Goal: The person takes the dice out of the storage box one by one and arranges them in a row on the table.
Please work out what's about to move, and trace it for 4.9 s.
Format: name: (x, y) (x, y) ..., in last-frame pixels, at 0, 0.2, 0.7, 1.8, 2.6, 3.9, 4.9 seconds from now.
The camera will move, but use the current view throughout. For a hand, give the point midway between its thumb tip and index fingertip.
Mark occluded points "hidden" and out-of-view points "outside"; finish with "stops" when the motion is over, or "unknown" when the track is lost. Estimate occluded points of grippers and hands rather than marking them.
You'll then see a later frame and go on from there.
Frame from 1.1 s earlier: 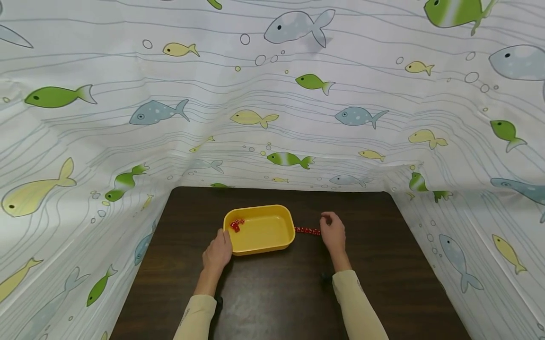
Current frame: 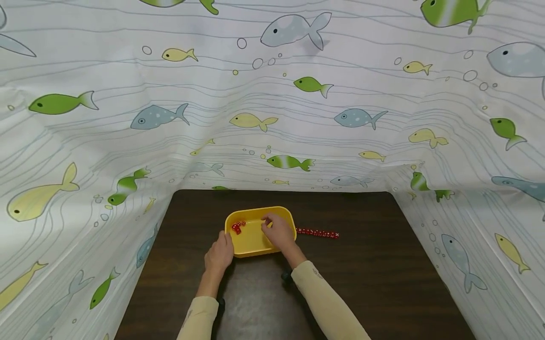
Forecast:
red die: (238, 231) (238, 231) (238, 231) (238, 234) (242, 235) (246, 221) (265, 208)
right hand: (257, 224) (248, 227) (236, 234) (233, 238) (234, 241) (239, 225) (261, 208)

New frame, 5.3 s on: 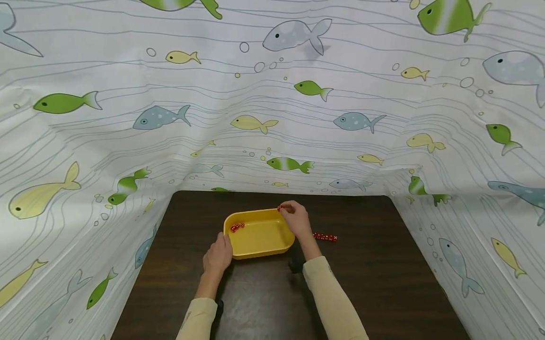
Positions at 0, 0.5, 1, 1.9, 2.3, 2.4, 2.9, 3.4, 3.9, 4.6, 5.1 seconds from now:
red die: (279, 208) (296, 207) (314, 213) (336, 226) (340, 231) (341, 234) (340, 237) stops
right hand: (277, 209) (294, 209) (313, 215) (336, 227) (340, 233) (340, 236) (339, 240) (337, 239) (337, 233) (297, 218) (274, 213)

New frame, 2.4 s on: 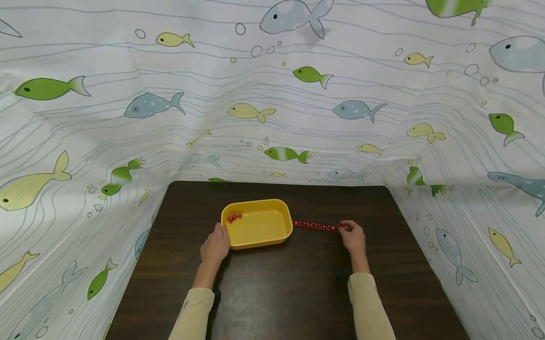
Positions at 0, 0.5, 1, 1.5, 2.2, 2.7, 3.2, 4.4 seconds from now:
right hand: (337, 227) (336, 231) (335, 230) (335, 224) (295, 209) (272, 205) (252, 209) (234, 221)

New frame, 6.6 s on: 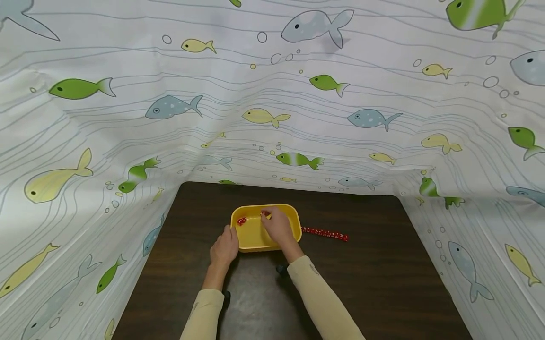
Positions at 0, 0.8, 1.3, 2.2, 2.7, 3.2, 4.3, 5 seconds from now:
red die: (264, 213) (280, 210) (288, 208) (298, 212) (306, 213) (318, 214) (341, 220) (351, 229)
right hand: (256, 215) (273, 212) (282, 211) (293, 213) (300, 214) (313, 214) (337, 221) (349, 229)

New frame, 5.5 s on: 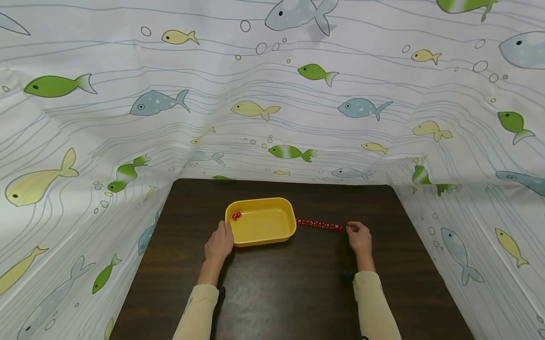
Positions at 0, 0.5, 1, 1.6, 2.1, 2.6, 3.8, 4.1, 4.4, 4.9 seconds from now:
red die: (238, 214) (238, 214) (238, 214) (238, 214) (238, 214) (238, 214) (243, 214) (246, 216) (246, 216) (249, 211)
right hand: (346, 227) (343, 230) (346, 229) (326, 215) (285, 205) (252, 211) (237, 221) (239, 223) (240, 223) (242, 216)

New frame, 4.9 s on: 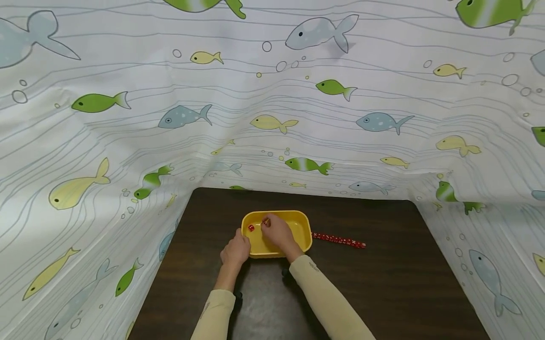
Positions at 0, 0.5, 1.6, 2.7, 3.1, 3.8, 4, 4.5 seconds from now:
red die: (265, 221) (269, 218) (288, 213) (307, 212) (314, 213) (331, 216) (335, 217) (348, 221)
right hand: (258, 226) (263, 221) (282, 214) (304, 213) (310, 214) (328, 217) (332, 218) (345, 221)

